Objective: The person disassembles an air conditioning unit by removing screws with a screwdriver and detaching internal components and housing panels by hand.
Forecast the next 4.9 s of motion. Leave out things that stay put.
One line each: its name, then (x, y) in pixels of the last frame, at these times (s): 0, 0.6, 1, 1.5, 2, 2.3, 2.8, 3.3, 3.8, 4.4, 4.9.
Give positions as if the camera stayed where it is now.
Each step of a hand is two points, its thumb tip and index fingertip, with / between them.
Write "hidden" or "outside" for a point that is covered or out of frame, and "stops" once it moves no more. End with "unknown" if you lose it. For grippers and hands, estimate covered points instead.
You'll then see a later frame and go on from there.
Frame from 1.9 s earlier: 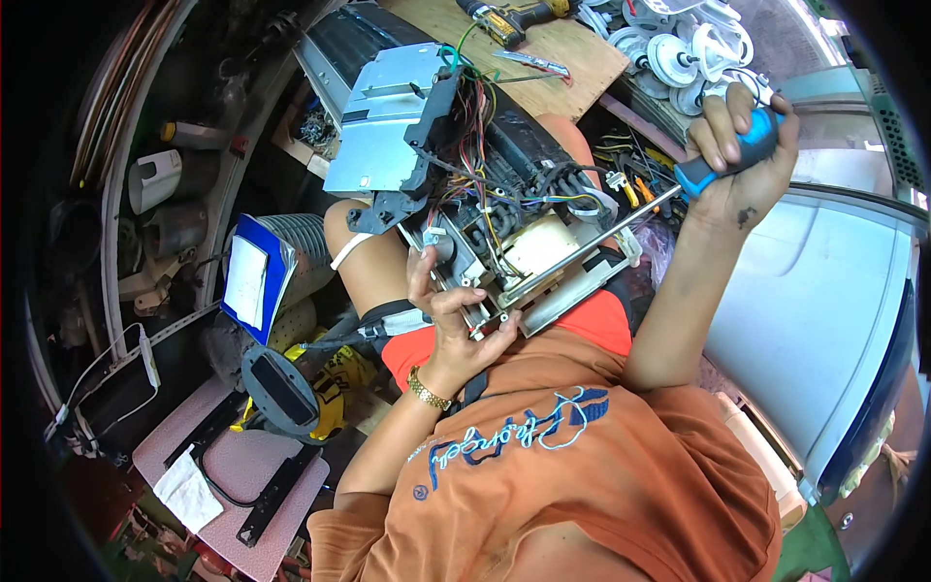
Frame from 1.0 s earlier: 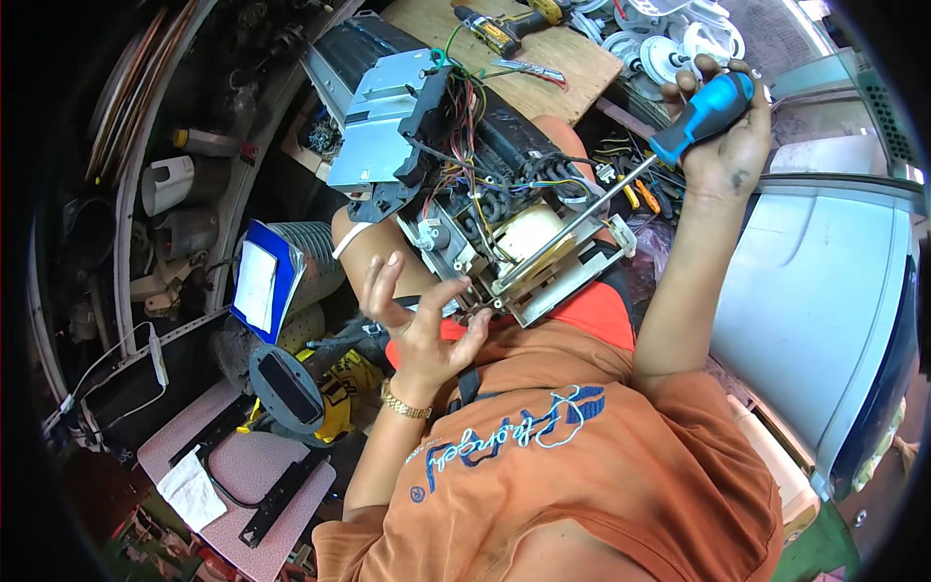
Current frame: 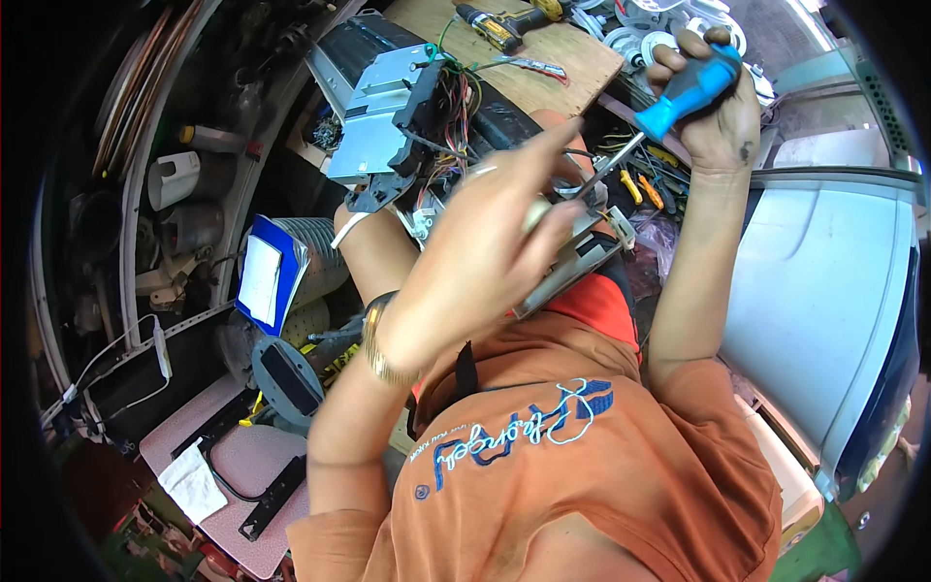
long screwdriver with blue and black handle: (634, 143) (619, 137) (629, 173) (608, 171) (604, 184) (596, 186) (596, 189) (599, 192) (596, 190) (611, 142) (639, 149)
left hand: (566, 214)/(581, 156) (603, 184)/(577, 162) (494, 259)/(486, 254) (496, 262)/(492, 266) (492, 275)/(487, 273) (486, 269)/(482, 271) stops
right hand: (732, 48)/(710, 32) (629, 109)/(615, 83) (648, 172)/(663, 154) (631, 171)/(640, 156) (619, 176)/(620, 173) (605, 192)/(605, 176) (609, 190)/(608, 180) (613, 199)/(615, 187) (607, 193)/(609, 183) (583, 176)/(584, 171) (605, 194)/(597, 190)

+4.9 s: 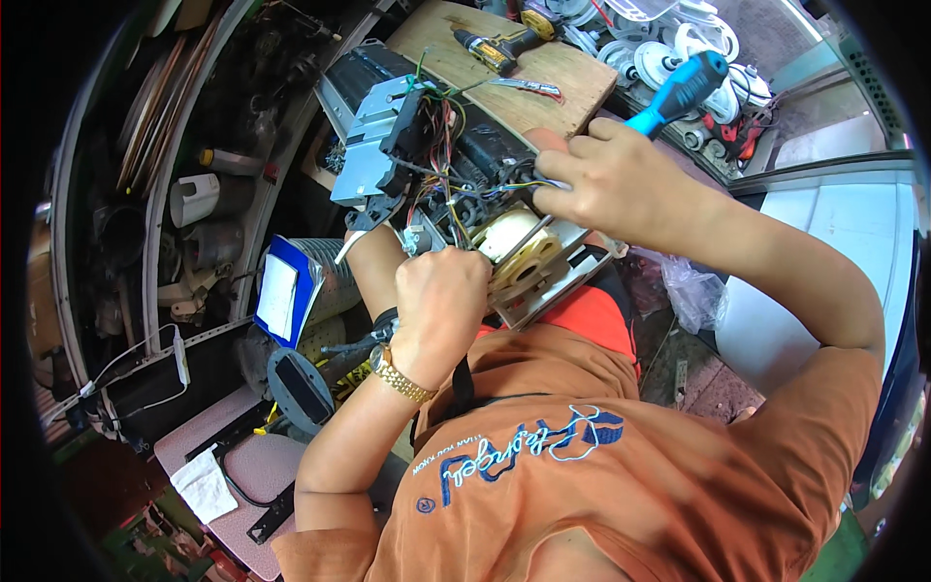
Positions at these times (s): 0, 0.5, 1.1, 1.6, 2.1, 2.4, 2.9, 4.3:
long screwdriver with blue and black handle: (604, 157) (648, 195) (692, 189) (669, 171) (721, 219) (706, 240) (659, 238) (573, 256)
left hand: (469, 281)/(466, 285) (472, 288)/(468, 286) (482, 276)/(477, 274) (372, 306)/(376, 299) (316, 246)/(313, 247) (253, 185)/(275, 176) (375, 291)/(376, 287) (469, 325)/(451, 322)
right hand: (573, 204)/(565, 201) (650, 202)/(653, 191) (691, 192)/(692, 183) (633, 191)/(633, 182) (723, 218)/(725, 222) (710, 250)/(708, 250) (632, 244)/(643, 201) (542, 253)/(554, 231)

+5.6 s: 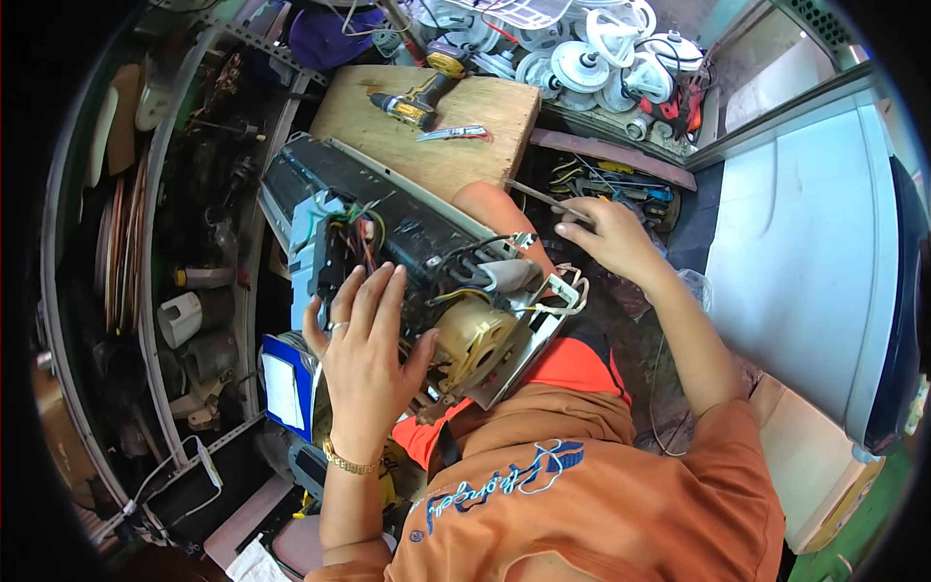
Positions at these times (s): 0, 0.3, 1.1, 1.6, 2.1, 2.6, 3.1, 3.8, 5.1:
long screwdriver with blue and black handle: (579, 215) (543, 232) (555, 220) (563, 230) (552, 240) (575, 247) (631, 237) (641, 230) (775, 363)
split air conditioner indoor unit: (407, 262) (409, 265) (402, 261) (396, 263) (389, 254) (404, 241) stops
metal electrical control box with wires: (320, 262) (320, 262) (320, 262) (320, 262) (320, 262) (335, 252) (316, 271) (267, 372) (621, 337)
left hand: (427, 335)/(400, 275) (429, 322)/(435, 299) (435, 401)/(418, 399) (435, 393)/(414, 396) (356, 374)/(308, 351) (302, 295)/(299, 282) (279, 321)/(297, 309) (253, 467)/(237, 413) (700, 433)/(710, 408)
right hand: (562, 226)/(567, 204) (524, 254)/(518, 244) (545, 225)/(547, 208) (550, 232)/(548, 230) (530, 245)/(530, 240) (540, 257)/(544, 253) (593, 213)/(584, 218) (625, 231)/(630, 231) (709, 335)/(708, 315)

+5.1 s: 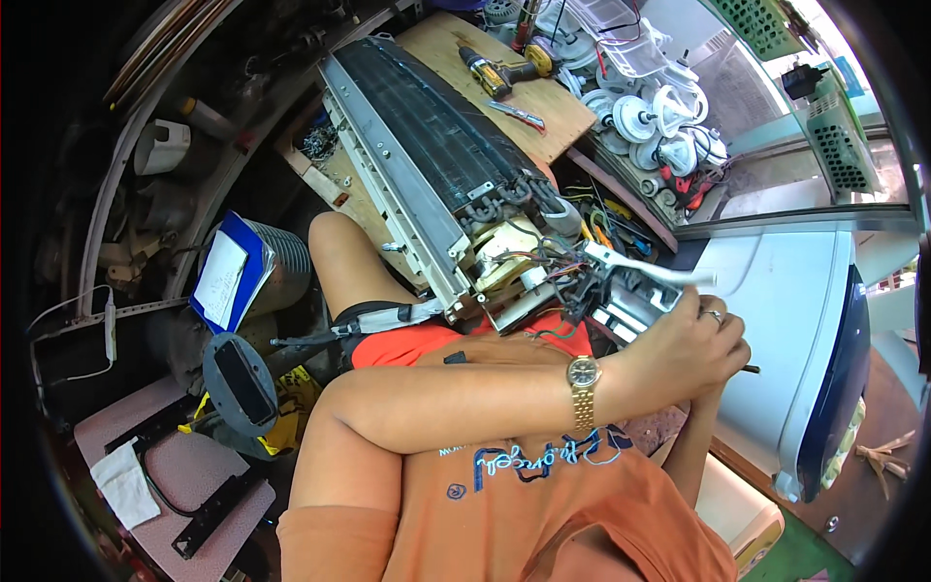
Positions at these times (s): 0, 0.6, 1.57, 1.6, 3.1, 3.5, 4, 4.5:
long screwdriver with blue and black handle: (739, 367) (688, 280) (595, 168) (579, 162) (536, 184) (534, 179) (531, 185) (531, 187)
split air conditioner indoor unit: (436, 167) (436, 167) (436, 166) (436, 164) (399, 187) stops
metal electrical control box with wires: (628, 308) (628, 296) (610, 284) stops
left hand: (714, 365)/(723, 346) (370, 279)/(355, 255) (482, 296)/(443, 227) (480, 297)/(443, 230) (453, 250)/(391, 200) (457, 285)/(413, 238) (430, 297)/(400, 265) (430, 296)/(398, 268)
right hand: (690, 333)/(691, 319) (664, 275)/(654, 279) (580, 171)/(583, 153) (552, 165)/(557, 142) (483, 190)/(503, 154) stops

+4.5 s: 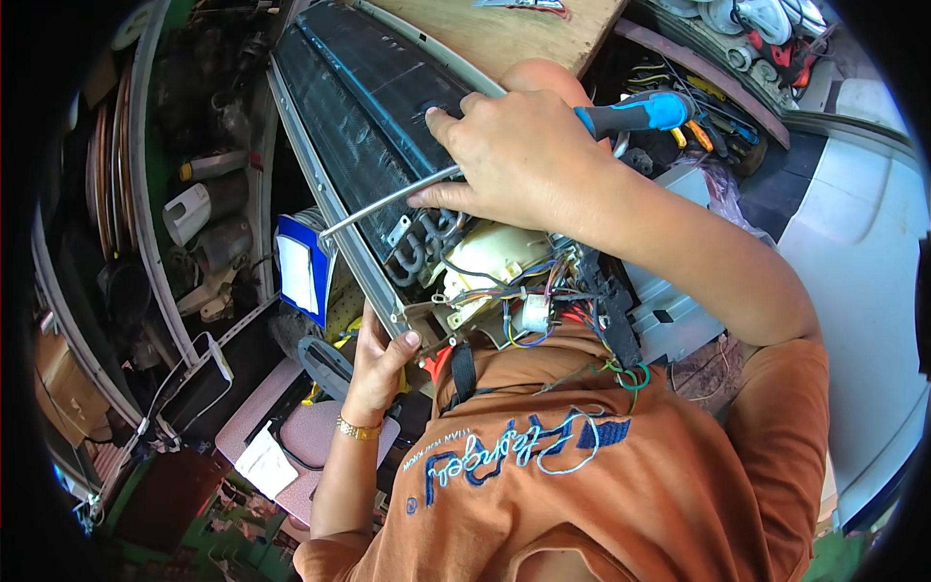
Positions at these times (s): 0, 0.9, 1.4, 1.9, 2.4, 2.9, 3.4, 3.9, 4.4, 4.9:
long screwdriver with blue and black handle: (506, 153) (465, 350) (464, 350) (618, 263) hidden hidden hidden hidden hidden hidden
split air conditioner indoor unit: (396, 153) (339, 221) (359, 184) (342, 177) (404, 106) (462, 48) (380, 105) (467, 64) (539, 37) (424, 118)
left hand: (416, 336)/(396, 285) (400, 321)/(379, 296) (473, 311)/(429, 244) (455, 364)/(373, 295) (553, 430)/(567, 400) (764, 248)/(746, 213) (714, 164)/(721, 170) (410, 76)/(430, 65) (512, 93)/(550, 68) (452, 207)/(473, 177)
right hand: (426, 203)/(447, 116) (454, 362)/(412, 290) (457, 350)/(418, 301) (547, 245)/(550, 163) (826, 190)/(797, 126) (830, 82)/(812, 98) unknown

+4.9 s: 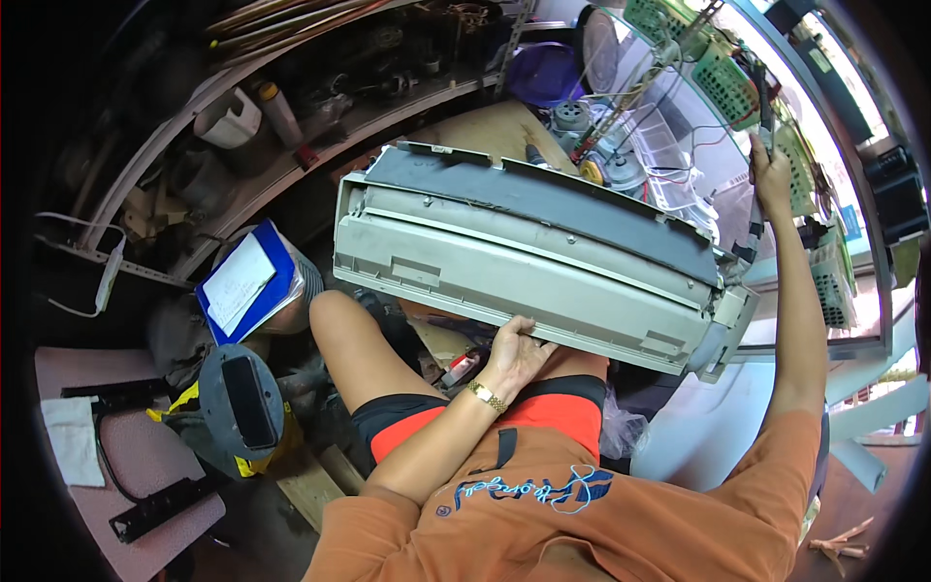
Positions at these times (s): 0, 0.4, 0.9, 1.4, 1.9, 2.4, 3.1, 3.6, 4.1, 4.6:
long screwdriver with blue and black handle: (771, 145) (645, 96) (605, 116) (610, 121) (682, 245) (656, 306) (629, 300) (633, 302) (618, 295) (662, 256)
split air conditioner indoor unit: (538, 262) (501, 250) (481, 258) (484, 245) stops
left hand: (533, 321)/(545, 312) (492, 311)/(498, 296) (474, 298)/(479, 291) (476, 268)/(476, 267) (481, 258)/(481, 260) (495, 299)/(491, 307) (612, 253)/(607, 228) (603, 258)/(601, 232) (597, 275)/(593, 221) (602, 272)/(598, 223)
right hand: (751, 135)/(752, 158) (632, 85)/(647, 95) (594, 118)/(615, 123) (598, 132)/(605, 133) (688, 262)/(690, 260) (659, 314)/(656, 300) (633, 308)/(632, 312) (637, 311)/(633, 302) (614, 289)/(613, 293) (648, 250)/(649, 258)

